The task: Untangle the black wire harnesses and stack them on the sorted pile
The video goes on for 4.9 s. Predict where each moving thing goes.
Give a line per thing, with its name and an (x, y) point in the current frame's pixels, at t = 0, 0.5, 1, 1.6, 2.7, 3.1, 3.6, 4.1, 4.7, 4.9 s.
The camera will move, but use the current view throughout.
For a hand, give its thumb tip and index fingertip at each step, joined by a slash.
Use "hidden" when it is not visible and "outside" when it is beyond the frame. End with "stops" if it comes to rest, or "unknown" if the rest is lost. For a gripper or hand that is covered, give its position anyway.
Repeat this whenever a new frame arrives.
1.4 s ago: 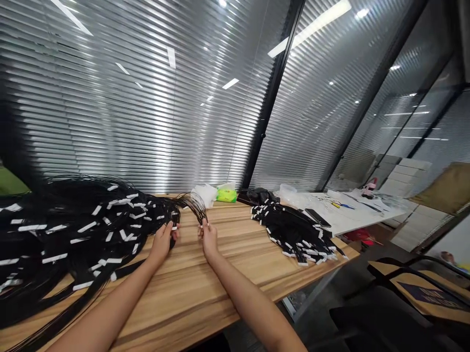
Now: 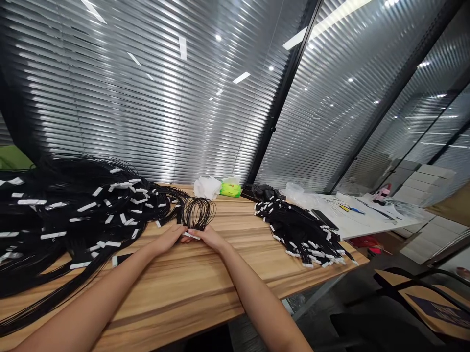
black wire harness with white connectors: (196, 212) (195, 217) (195, 214) (187, 213) (205, 204) (206, 203) (213, 200) (210, 199) stops
left hand: (186, 226)/(184, 237) (188, 228)/(187, 235) (194, 226)/(185, 236) (196, 224)/(207, 223) (199, 216)/(196, 218) (197, 215)/(193, 220) (186, 209)/(185, 217) (188, 218)/(192, 211) (196, 216)/(196, 218) (197, 217)/(196, 219)
right hand: (188, 229)/(182, 234) (187, 233)/(179, 241) (189, 233)/(180, 244) (197, 219)/(190, 236) (205, 217)/(205, 225) (205, 217)/(205, 225) (213, 213)/(213, 221) (209, 215)/(211, 227) stops

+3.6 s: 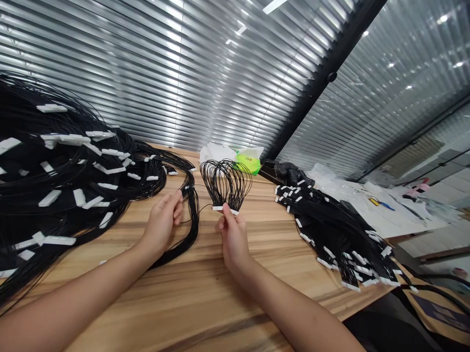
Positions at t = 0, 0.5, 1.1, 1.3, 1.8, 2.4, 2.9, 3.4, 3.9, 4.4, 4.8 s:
black wire harness with white connectors: (226, 182) (223, 181) (220, 183) (219, 182) (225, 183) (223, 181) (224, 180) (202, 188) (209, 184) (204, 194) (203, 194)
left hand: (183, 191)/(181, 203) (186, 207)/(192, 197) (199, 205)/(198, 206) (200, 206)/(199, 208) (169, 189)/(162, 211) (172, 190)/(177, 198) (184, 209)/(189, 199) (183, 196)/(176, 181) (189, 201)/(184, 189) unknown
right hand: (226, 202)/(223, 213) (220, 207)/(220, 225) (217, 208)/(219, 226) (216, 208)/(218, 227) (224, 203)/(225, 214) (222, 205)/(222, 219) (224, 204)/(223, 218) (217, 204)/(216, 217) (221, 204)/(223, 218) (217, 217)/(222, 229) (216, 218)/(222, 230)

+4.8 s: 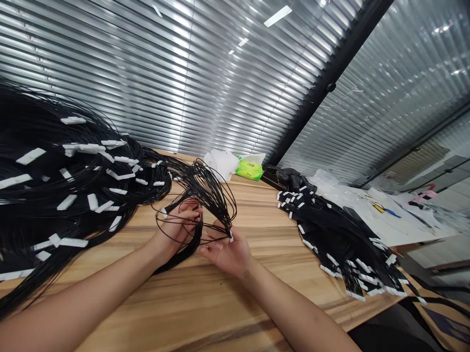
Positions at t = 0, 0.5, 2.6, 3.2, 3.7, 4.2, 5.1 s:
black wire harness with white connectors: (208, 199) (211, 196) (226, 187) (225, 192) (221, 192) (227, 185) (203, 202)
left hand: (200, 213)/(198, 203) (199, 205)/(199, 214) unknown
right hand: (221, 222)/(227, 235) (224, 209)/(221, 218) (229, 209)/(228, 223) (228, 208)/(226, 224) (221, 212)/(221, 226) (236, 202)/(236, 214) (226, 213)/(228, 225)

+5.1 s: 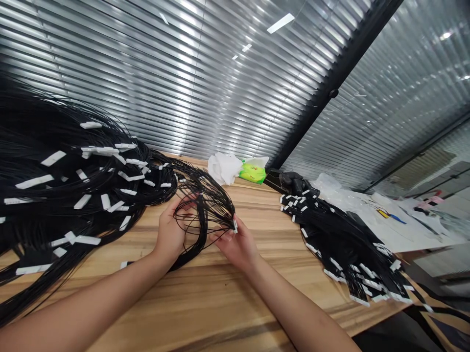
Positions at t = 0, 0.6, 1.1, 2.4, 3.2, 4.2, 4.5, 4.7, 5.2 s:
black wire harness with white connectors: (210, 203) (223, 203) (224, 202) (196, 212) (201, 206) (231, 191) stops
left hand: (192, 201)/(192, 193) (209, 217)/(212, 204) (213, 219)/(209, 204) (206, 210)/(203, 209) (213, 215)/(213, 214) (216, 218)/(217, 218) (216, 218)/(217, 217) (217, 217)/(216, 218) (213, 217)/(211, 220)
right hand: (232, 214)/(234, 226) (239, 216)/(242, 230) (237, 211)/(239, 220) (223, 224)/(218, 236) (219, 224)/(213, 238) (234, 211)/(232, 227) stops

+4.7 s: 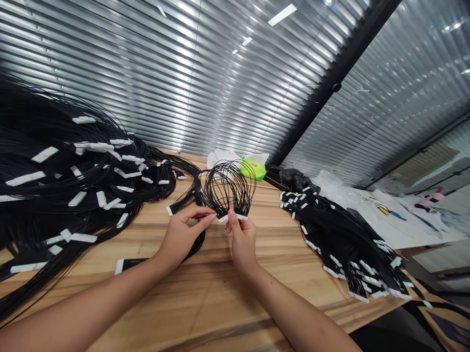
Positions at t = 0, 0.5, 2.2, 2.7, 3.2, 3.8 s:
black wire harness with white connectors: (229, 187) (226, 189) (207, 206) (194, 211) (196, 210) (192, 211)
right hand: (230, 209)/(229, 227) (231, 208)/(230, 225) (229, 213)/(235, 232) (219, 221)/(218, 235) (211, 227)/(207, 245) (208, 232)/(206, 244)

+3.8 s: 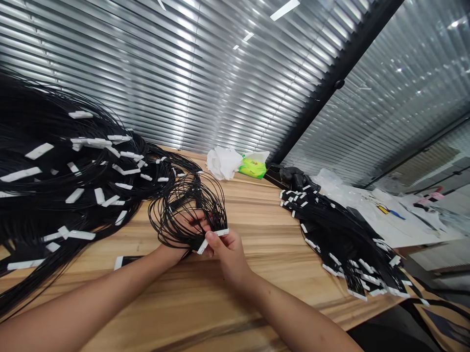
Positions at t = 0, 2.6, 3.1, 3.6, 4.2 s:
black wire harness with white connectors: (191, 209) (201, 202) (192, 207) (200, 203) (200, 202)
left hand: (216, 227)/(210, 225) (210, 206)/(206, 209) (218, 224)/(210, 221) (211, 213)/(209, 212) (215, 216)/(212, 214)
right hand: (208, 231)/(205, 242) (218, 216)/(216, 231) (209, 230)/(203, 235) (214, 222)/(210, 229) (215, 221)/(212, 231)

